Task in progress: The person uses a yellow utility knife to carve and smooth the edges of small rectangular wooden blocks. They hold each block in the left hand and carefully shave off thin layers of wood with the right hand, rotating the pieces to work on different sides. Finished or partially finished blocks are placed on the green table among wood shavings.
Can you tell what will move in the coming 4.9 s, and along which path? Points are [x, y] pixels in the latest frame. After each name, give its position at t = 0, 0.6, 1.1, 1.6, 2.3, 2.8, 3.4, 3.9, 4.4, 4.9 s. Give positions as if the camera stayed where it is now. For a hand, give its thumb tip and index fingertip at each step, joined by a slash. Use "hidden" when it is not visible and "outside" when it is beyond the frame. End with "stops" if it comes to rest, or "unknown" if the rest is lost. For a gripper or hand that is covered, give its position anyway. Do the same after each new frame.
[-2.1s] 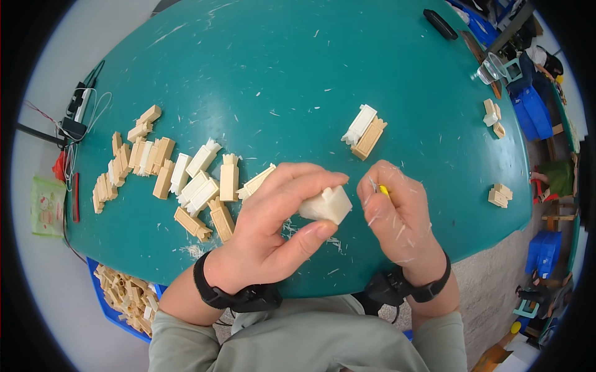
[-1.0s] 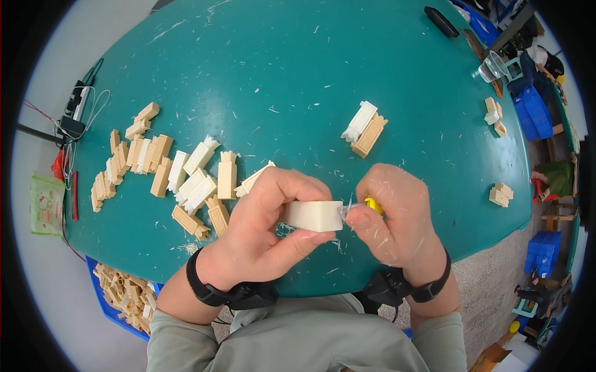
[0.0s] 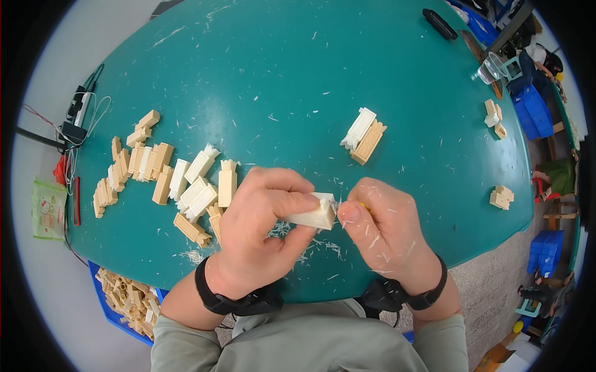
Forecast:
yellow utility knife: [361, 206] [405, 161] [441, 170] [417, 181] [377, 197] [357, 213] [354, 215] [361, 209] [411, 192] [362, 206]
cream rectangular block: [313, 211] [307, 196] hidden hidden hidden [265, 171] stops
tan carved rectangular block: [369, 142] [369, 142] [376, 143] [371, 186] [320, 198] [337, 168] [333, 164] [330, 171] [356, 183] [302, 201]
left hand: [313, 217]/[311, 200] [317, 213]/[323, 181] [347, 164]/[346, 147] [352, 206]/[353, 156] [316, 213]/[307, 172] [314, 208]/[310, 198] [302, 208]/[302, 205] [309, 215]/[303, 210] [324, 222]/[308, 208] [317, 218]/[309, 176]
right hand: [332, 207]/[359, 217] [419, 156]/[395, 186] [457, 150]/[426, 166] [413, 171]/[394, 183] [358, 207]/[366, 204] [328, 221]/[353, 221] [320, 224]/[350, 223] [322, 216]/[357, 213] [362, 186]/[369, 171] [336, 219]/[350, 208]

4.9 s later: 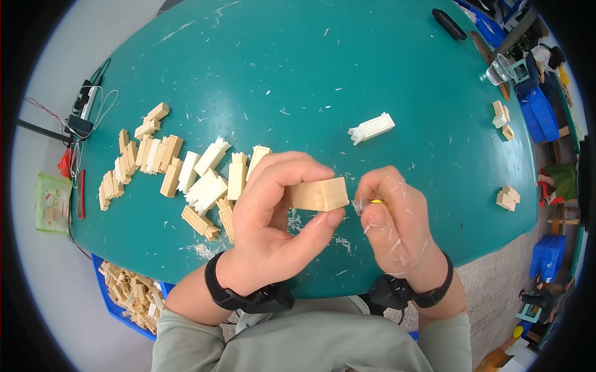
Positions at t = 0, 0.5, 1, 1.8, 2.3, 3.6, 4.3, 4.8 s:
yellow utility knife: [375, 202] [371, 206] [375, 205] [374, 215] [372, 216] [380, 212] [385, 198] [409, 204]
tan carved rectangular block: [319, 194] [313, 197] [322, 210] [309, 206] [313, 209] [321, 224] [325, 207] [324, 207]
left hand: [330, 213]/[324, 170] [328, 215]/[302, 179] [334, 228]/[317, 195] [323, 228]/[304, 189] [327, 229]/[309, 191] [336, 246]/[328, 202] [346, 229]/[339, 183] [334, 241]/[333, 182]
right hand: [350, 214]/[363, 203] [341, 213]/[364, 213] [343, 211]/[369, 211] [342, 225]/[369, 220] [335, 227]/[368, 218] [346, 223]/[375, 215] [347, 204]/[366, 202] [366, 196]/[377, 177]

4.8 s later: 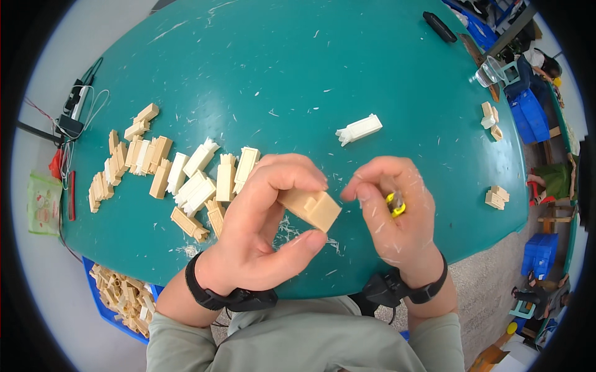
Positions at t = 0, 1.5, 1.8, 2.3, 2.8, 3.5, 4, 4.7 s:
yellow utility knife: [396, 204] [380, 179] [385, 202] [378, 197] [369, 216] [371, 196] [366, 200] [424, 172]
tan carved rectangular block: [311, 207] [323, 230] [320, 214] [297, 219] [313, 210] [320, 210] [313, 208] [296, 187]
left hand: [322, 241]/[320, 182] [331, 252]/[324, 213] [328, 242]/[322, 192] [329, 242]/[302, 200] [326, 239]/[310, 191] [335, 239]/[327, 190] [315, 212]/[311, 196] [294, 181]/[300, 157]
right hand: [353, 196]/[364, 177] [370, 175]/[377, 193] [353, 216]/[365, 206] [356, 206]/[365, 202] [334, 232]/[360, 218] [361, 195]/[372, 206] [336, 204]/[361, 210] [437, 148]/[409, 173]

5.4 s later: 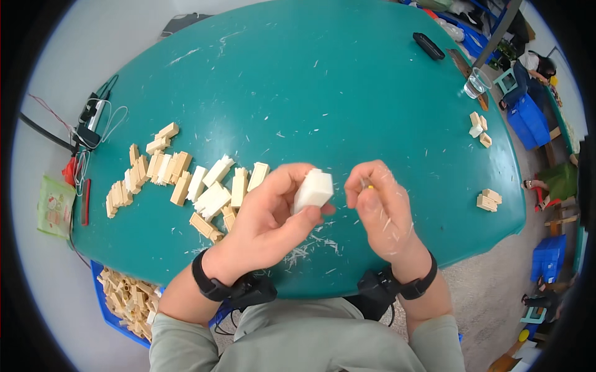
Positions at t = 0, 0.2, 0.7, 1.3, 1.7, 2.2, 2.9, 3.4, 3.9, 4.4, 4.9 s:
yellow utility knife: [371, 188] [320, 202] [305, 200] [308, 204] [313, 202] [315, 207] [326, 201] [325, 194] [318, 216] [330, 185] [327, 195]
white rectangular block: [313, 192] [280, 199] [252, 194] [258, 202] [268, 212] [266, 212] [268, 219] [279, 241] [266, 216] [281, 216] [276, 218]
left hand: [318, 209]/[323, 171] [286, 218]/[295, 182] [268, 207]/[247, 176] [275, 212]/[247, 185] [281, 224]/[260, 193] [283, 224]/[260, 191] [282, 240]/[269, 206] [290, 259]/[285, 230] [281, 235]/[270, 203] [284, 236]/[285, 204] [296, 232]/[280, 194]
right hand: [360, 187]/[355, 187] [312, 205]/[322, 203] [281, 208]/[301, 205] [280, 211]/[306, 210] [284, 212]/[313, 210] [285, 216]/[317, 212] [298, 212]/[326, 207] [297, 205]/[325, 200] [290, 228]/[319, 219] [307, 196]/[326, 201] [295, 202]/[317, 205]

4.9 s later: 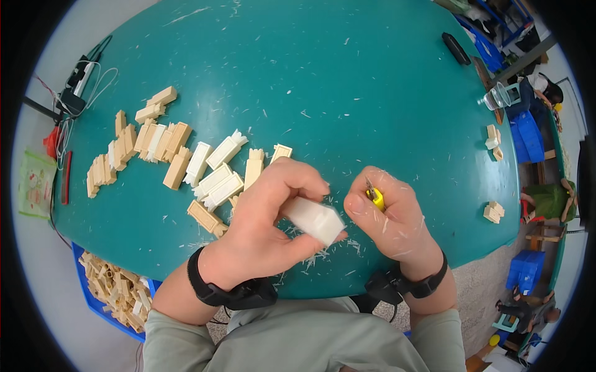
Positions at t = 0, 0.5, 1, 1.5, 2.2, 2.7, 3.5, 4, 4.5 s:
yellow utility knife: [375, 197] [370, 209] [370, 213] [370, 215] [370, 197] [352, 201] [375, 168] [426, 159] [445, 195]
white rectangular block: [314, 219] [319, 208] [317, 209] [319, 215] [324, 213] [319, 204] [301, 185] [297, 166] [318, 195]
left hand: [337, 237]/[327, 193] [325, 228]/[316, 187] [325, 235]/[317, 194] [322, 236]/[323, 198] [327, 235]/[333, 187] [324, 217]/[321, 198] [315, 192]/[318, 162] [310, 169]/[311, 143] [310, 171]/[308, 154]
right hand: [342, 203]/[357, 205] [348, 221]/[362, 217] [336, 228]/[365, 216] [337, 233]/[364, 219] [359, 198]/[370, 206] [339, 205]/[357, 213] [362, 166]/[369, 160] [414, 158]/[424, 149] [373, 217]/[397, 174]

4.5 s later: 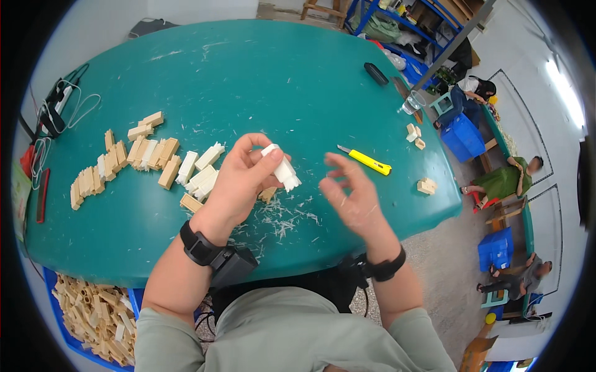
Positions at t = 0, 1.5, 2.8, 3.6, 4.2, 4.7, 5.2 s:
yellow utility knife: [367, 161] [332, 160] [316, 168] [320, 164] [329, 172] [338, 152] [334, 150]
white rectangular block: [282, 168] [281, 168] [291, 180] [291, 185] [294, 184] [266, 168] [213, 156]
left hand: [276, 150]/[273, 145] [278, 163]/[275, 141] [287, 180]/[286, 157] [287, 176]/[289, 163] [298, 197]/[292, 174] [266, 179]/[267, 156] [269, 188]/[282, 161]
right hand: [321, 185]/[332, 157] [327, 157]/[329, 149] [303, 178]/[311, 167] [306, 169]/[318, 161] [304, 185]/[304, 169] [319, 155]/[321, 154] [318, 157]/[324, 156]

